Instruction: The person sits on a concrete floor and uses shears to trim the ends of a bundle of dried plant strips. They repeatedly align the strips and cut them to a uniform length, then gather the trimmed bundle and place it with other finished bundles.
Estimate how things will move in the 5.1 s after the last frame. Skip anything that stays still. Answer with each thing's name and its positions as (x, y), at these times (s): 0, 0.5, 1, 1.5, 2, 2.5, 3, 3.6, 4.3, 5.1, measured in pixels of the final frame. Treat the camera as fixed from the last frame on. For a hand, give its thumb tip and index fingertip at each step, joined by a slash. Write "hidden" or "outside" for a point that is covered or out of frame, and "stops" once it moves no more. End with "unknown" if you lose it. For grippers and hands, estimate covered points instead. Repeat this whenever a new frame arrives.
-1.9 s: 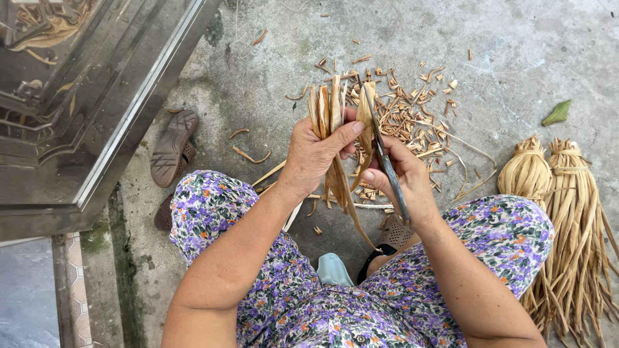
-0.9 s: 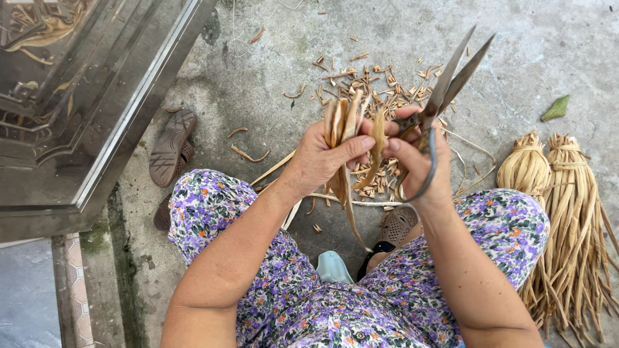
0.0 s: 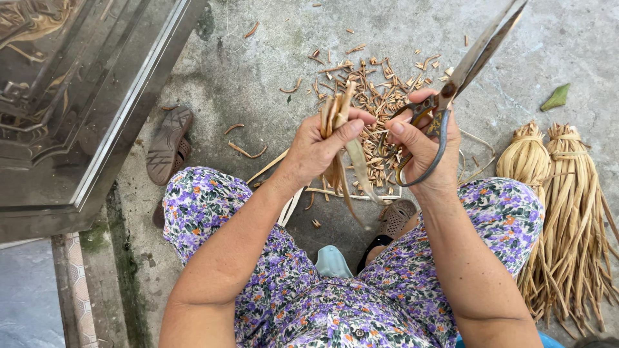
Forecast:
large metal shears: (445, 98) (463, 95) (469, 114) (341, 153) (345, 146) (375, 114) (451, 94) (443, 89) (410, 109) (600, 111)
handful of dried plant strips: (337, 135) (270, 103) (73, 133) (127, 134) (191, 134) (319, 108) (347, 150) (333, 123) (341, 125) (231, 96)
dried plant strip: hidden hidden hidden hidden (313, 178) (329, 139) (361, 177) (360, 157) (355, 152) (336, 80)
left hand: (360, 124)/(369, 123) (253, 68)/(272, 74) outside (153, 101)/(154, 98) (224, 125)/(221, 113) (341, 115)/(332, 101) (378, 165)/(372, 160) (362, 118)/(360, 114) (371, 131)/(368, 124) (221, 53)/(234, 61)
right hand: (393, 125)/(415, 97) (424, 111)/(441, 95) (454, 123)/(464, 106) (326, 165)/(338, 156) (326, 152)/(339, 142) (348, 138)/(364, 106) (396, 119)/(425, 90) (403, 112)/(423, 75) (377, 131)/(396, 101) (563, 99)/(598, 84)

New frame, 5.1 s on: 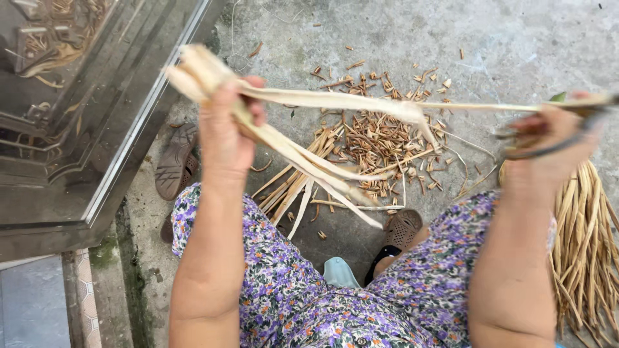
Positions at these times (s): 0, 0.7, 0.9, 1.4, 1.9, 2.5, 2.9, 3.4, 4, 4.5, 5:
large metal shears: (575, 121) (510, 128) (388, 142) (358, 142) (366, 147) (385, 127) (384, 140) (367, 148) (366, 148) (403, 111) (341, 168)
handful of dried plant strips: (242, 118) (250, 123) (297, 134) (312, 136) (313, 134) (316, 139) (306, 127) (317, 128) (318, 129) (233, 126) (201, 136)
dried plant strip: (334, 101) (287, 122) (339, 150) (353, 161) (356, 155) (365, 167) (343, 142) (350, 137) (351, 138) (260, 118) hidden
left hand: (234, 82)/(244, 88) (266, 98)/(272, 101) (318, 116)/(321, 116) (337, 126)/(339, 125) (341, 127)/(340, 123) (342, 134)/(358, 120) (336, 124)/(335, 115) (341, 122)/(344, 115) (342, 122)/(344, 116) (241, 102)/(246, 95) unknown
right hand: (541, 111)/(572, 97) (487, 138)/(498, 110) (367, 165)/(388, 123) (340, 169)/(358, 126) (344, 171)/(357, 134) (364, 167)/(349, 141) (363, 165)/(366, 132) (344, 176)/(357, 130) (347, 170)/(351, 138) (381, 127)/(390, 114) (325, 175)/(336, 167)

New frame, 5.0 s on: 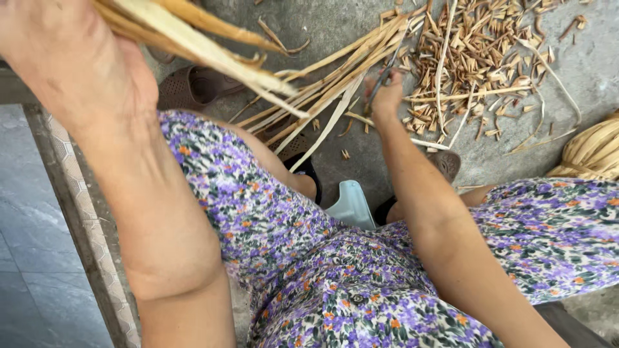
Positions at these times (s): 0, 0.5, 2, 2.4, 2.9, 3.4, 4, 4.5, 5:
large metal shears: (389, 68) hidden outside outside (510, 87) (506, 96) (520, 85) outside (594, 85)
handful of dried plant strips: outside outside (488, 84) (481, 66) (454, 26) (451, 23) (459, 32) (477, 52) (466, 34)
dried plant strip: hidden hidden (498, 140) (498, 124) (504, 88) (509, 91) (506, 107) (523, 127) (507, 109)
right hand: (365, 70)/(382, 63) (357, 75)/(367, 60) (586, 94)/outside outside (448, 120)/(531, 52) (452, 115)/(513, 55) (460, 120)/(509, 60) (512, 130)/(538, 76) (505, 117)/(544, 54)

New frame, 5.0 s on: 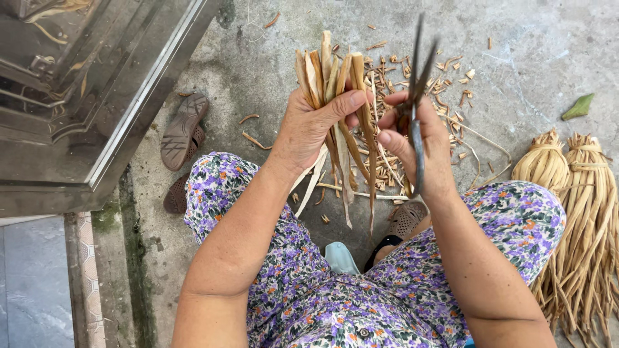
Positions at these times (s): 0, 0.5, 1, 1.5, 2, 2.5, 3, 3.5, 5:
large metal shears: (413, 111) (381, 128) (385, 127) (396, 121) (357, 142) (358, 133) (375, 122) (387, 110) (390, 129)
handful of dried plant strips: (327, 100) (331, 102) (337, 104) (217, 115) (152, 123) (195, 111) (312, 112) (347, 120) (328, 106)
dried plant strip: (368, 130) (368, 137) (369, 137) (251, 118) hidden hidden hidden hidden hidden
dried plant strip: hidden hidden hidden hidden hidden hidden (337, 160) (356, 160) (366, 123)
left hand: (356, 97)/(360, 90) (363, 102)/(361, 94) (368, 107)/(365, 96) (179, 76)/(172, 86) (173, 93)/(168, 100) (232, 106)/(220, 101) (324, 126)/(313, 110) (357, 137)/(353, 121) (356, 99)/(353, 97)
right hand: (374, 138)/(387, 104) (357, 153)/(371, 118) (363, 145)/(371, 126) (375, 124)/(382, 114) (338, 142)/(353, 134) (343, 135)/(356, 129) (359, 132)/(375, 118) (366, 128)/(393, 107) (368, 143)/(388, 104)

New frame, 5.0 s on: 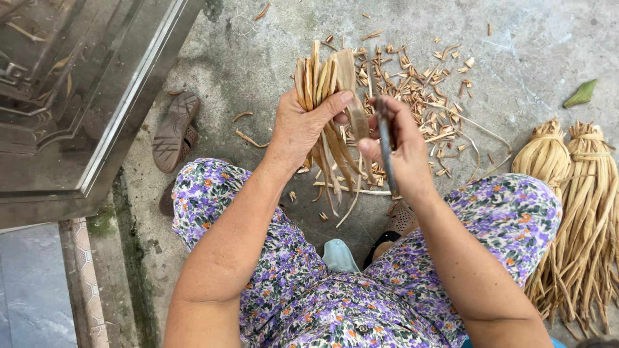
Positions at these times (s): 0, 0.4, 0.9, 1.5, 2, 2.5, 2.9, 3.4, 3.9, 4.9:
large metal shears: (383, 126) (368, 124) (368, 122) (382, 109) (400, 103) (386, 114) (368, 121) (372, 123) (442, 82) (356, 114)
handful of dried plant strips: (318, 104) (316, 102) (318, 105) (325, 107) (326, 112) (312, 100) (317, 102) (322, 104) (275, 101) (226, 103)
dried plant strip: (358, 121) (354, 121) (355, 119) (361, 104) (371, 123) (352, 109) (353, 111) (359, 111) (317, 103) hidden
left hand: (346, 96)/(344, 94) (347, 96)/(347, 93) (349, 101)/(348, 98) (355, 109)/(357, 102) (358, 119)/(369, 103) (341, 92)/(343, 84) (344, 92)/(345, 85) (348, 96)/(350, 89) (281, 79)/(294, 73) (251, 80)/(249, 75)
right hand: (360, 142)/(380, 99) (348, 157)/(372, 110) (349, 157)/(366, 115) (359, 140)/(377, 96) (371, 137)/(376, 101) (361, 140)/(369, 104) (351, 151)/(357, 110) (352, 153)/(358, 112) (414, 91)/(420, 82) (343, 127)/(358, 109)

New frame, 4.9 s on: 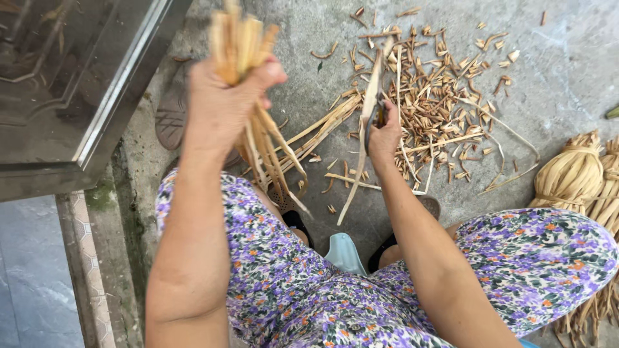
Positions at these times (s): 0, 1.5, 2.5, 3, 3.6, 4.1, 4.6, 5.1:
large metal shears: (381, 104) (494, 98) (404, 131) (406, 128) (411, 123) (427, 117) (440, 110) (407, 135)
handful of dried plant strips: (244, 92) (384, 131) (340, 98) (347, 99) (351, 103) (353, 104) (355, 107) (349, 104)
dried plant strip: (366, 121) (395, 174) (385, 117) (394, 121) (393, 127) (397, 128) (394, 135) (389, 127)
left hand: (275, 67)/(273, 59) (410, 147)/(408, 139) (376, 91)/(378, 87) (383, 94)/(383, 84) (386, 100)/(385, 94) (388, 101)/(388, 93) (387, 106)/(391, 97) (379, 96)/(380, 84)
right hand: (364, 118)/(383, 99) (438, 121)/(475, 79) (372, 163)/(407, 105) (373, 153)/(399, 110) (379, 150)/(400, 108) (390, 142)/(404, 110) (405, 143)/(406, 108) (381, 163)/(390, 113)

